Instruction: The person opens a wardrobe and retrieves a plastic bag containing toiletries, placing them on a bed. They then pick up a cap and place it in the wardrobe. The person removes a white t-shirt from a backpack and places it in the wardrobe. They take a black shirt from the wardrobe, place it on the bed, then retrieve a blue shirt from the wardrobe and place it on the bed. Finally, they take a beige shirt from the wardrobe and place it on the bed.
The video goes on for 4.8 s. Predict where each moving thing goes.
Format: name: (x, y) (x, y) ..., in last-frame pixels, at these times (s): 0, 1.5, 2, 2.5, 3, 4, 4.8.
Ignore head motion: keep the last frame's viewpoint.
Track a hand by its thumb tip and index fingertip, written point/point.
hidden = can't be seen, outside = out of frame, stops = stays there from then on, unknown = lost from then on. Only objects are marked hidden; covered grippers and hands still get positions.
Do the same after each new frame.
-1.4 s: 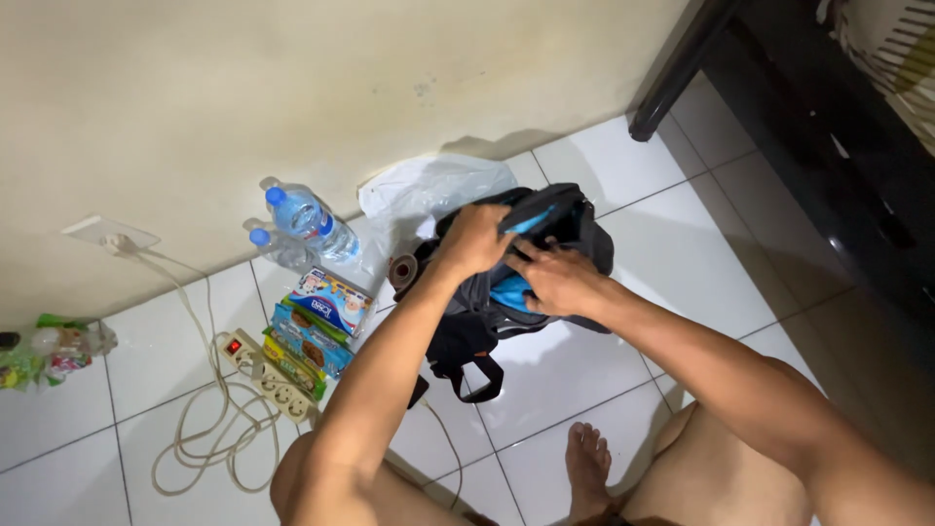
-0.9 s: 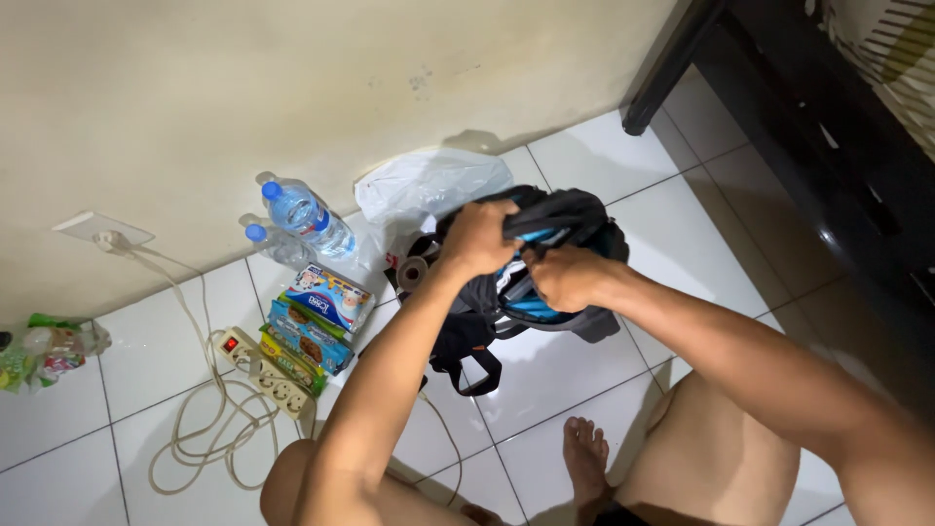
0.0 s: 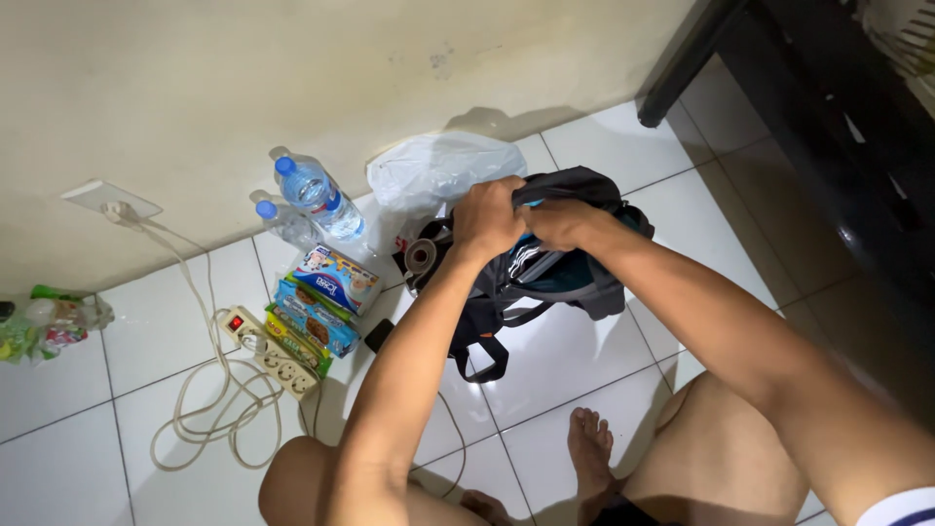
black backpack: (538, 256) (473, 245) (473, 245) (473, 245) (473, 245) hidden hidden
folded white t-shirt: hidden (457, 14) (223, 99) hidden hidden hidden hidden
left hand: (525, 209)/(522, 183) (429, 192)/(433, 172) (243, 142)/(296, 72) unknown
right hand: (550, 238)/(534, 232) outside unknown

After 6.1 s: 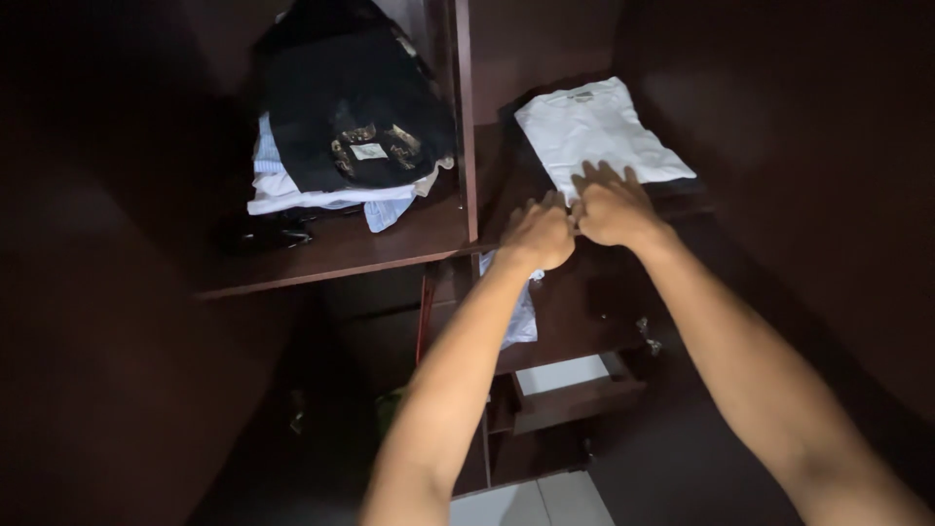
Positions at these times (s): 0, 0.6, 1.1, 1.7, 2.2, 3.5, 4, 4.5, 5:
folded white t-shirt: (596, 139) (578, 146) (578, 146) (578, 146) (578, 146) (578, 146) hidden hidden hidden
folded black patterned shirt: (354, 99) (354, 99) (339, 103) (346, 91) (359, 96) (276, 348) outside outside hidden
left hand: (567, 225)/(563, 199) (356, 230)/(349, 203) (273, 226)/(239, 186) (242, 94)/(260, 92) (236, 67)/(262, 73) (245, 389)/(289, 359) outside unknown
right hand: (578, 203)/(574, 171) (381, 246)/(375, 192) (309, 196)/(297, 139) (344, 113)/(361, 100) (336, 160)/(320, 114) (298, 187)/(308, 176) outside unknown

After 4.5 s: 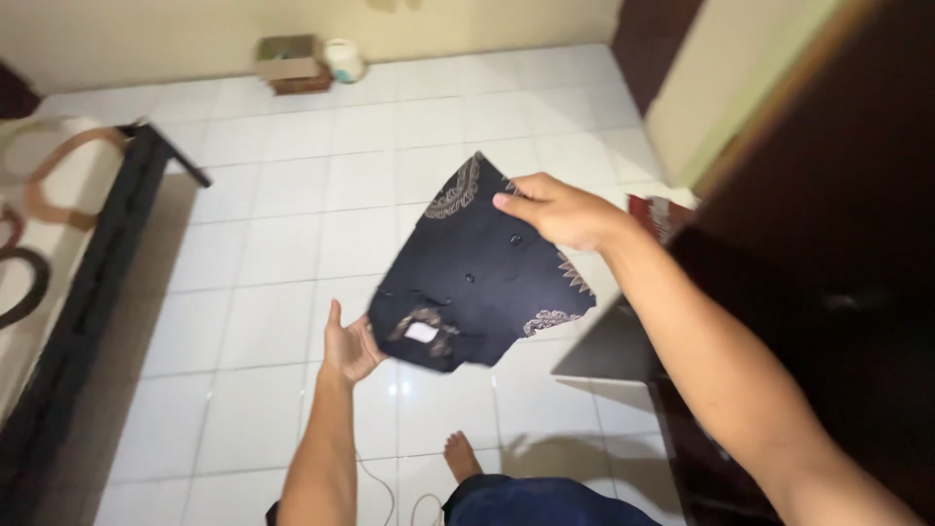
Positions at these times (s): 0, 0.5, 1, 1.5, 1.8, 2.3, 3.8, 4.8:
folded black patterned shirt: (479, 278) (236, 213) (138, 234) outside outside outside outside outside
left hand: (338, 299)/(387, 302) (235, 281)/(297, 284) (138, 274)/(147, 267) outside outside outside outside outside
right hand: (494, 200)/(485, 214) (250, 179)/(244, 179) (139, 202)/(140, 208) (25, 214)/(25, 246) outside outside outside outside

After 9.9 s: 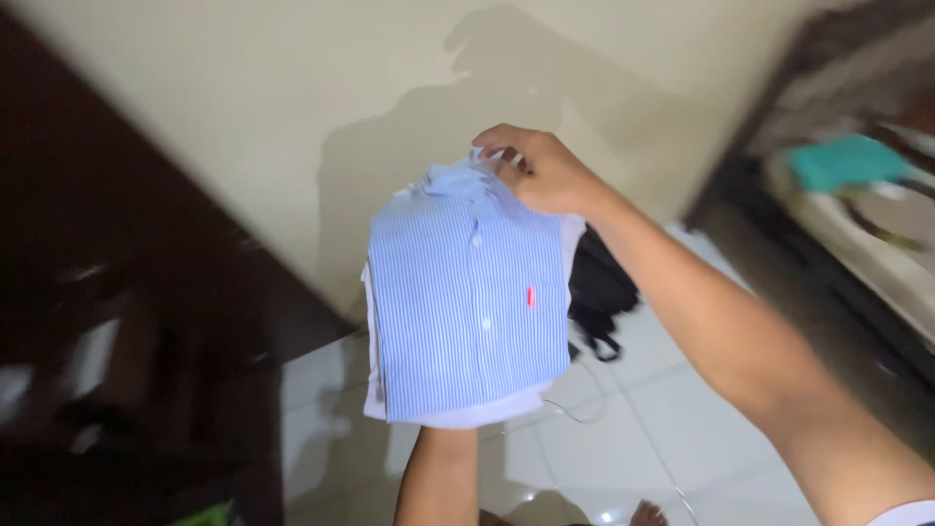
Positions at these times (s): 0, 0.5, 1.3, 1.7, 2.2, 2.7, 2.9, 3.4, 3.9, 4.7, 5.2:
stack of blue striped and white shirts: (467, 300) outside outside outside outside outside outside hidden hidden hidden hidden
left hand: (440, 314)/(461, 293) (914, 273)/outside outside outside outside outside outside outside (652, 480)/(572, 500) outside outside
right hand: (494, 173)/(477, 145) outside outside outside outside outside outside outside (680, 359)/(641, 311) (4, 418)/outside outside

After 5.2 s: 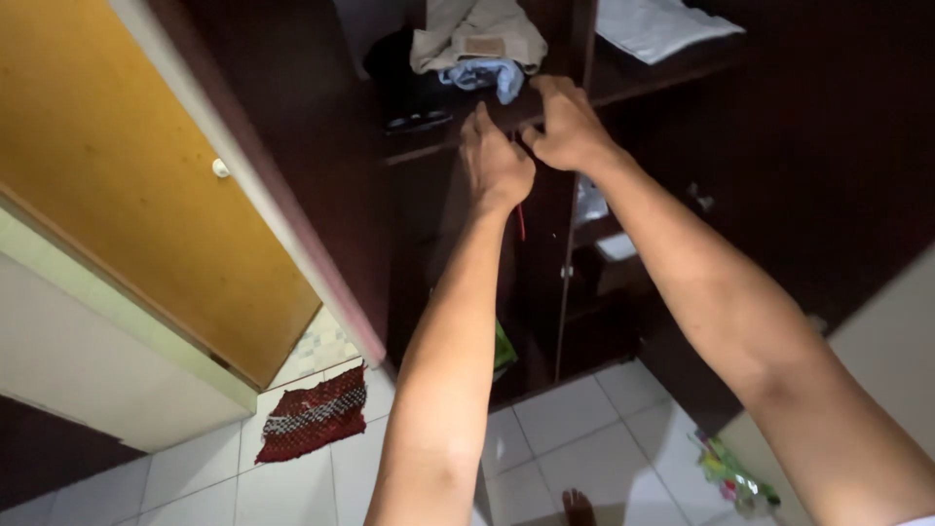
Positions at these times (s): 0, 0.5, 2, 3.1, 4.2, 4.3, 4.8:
folded beige trousers and light blue jeans: (479, 41) (482, 16) outside outside (426, 27) (430, 26) (454, 37)
folded black trousers: hidden hidden (517, 64) (463, 87) outside outside outside
left hand: (518, 148)/(478, 105) (483, 83)/(453, 56) (449, 20)/(476, 0) (386, 47)/(400, 16) (393, 75)/(404, 47) (394, 79)/(405, 50) (418, 74)/(432, 46)
right hand: (525, 138)/(539, 83) (492, 87)/(484, 29) (533, 28)/outside (477, 94)/(466, 74) outside outside outside

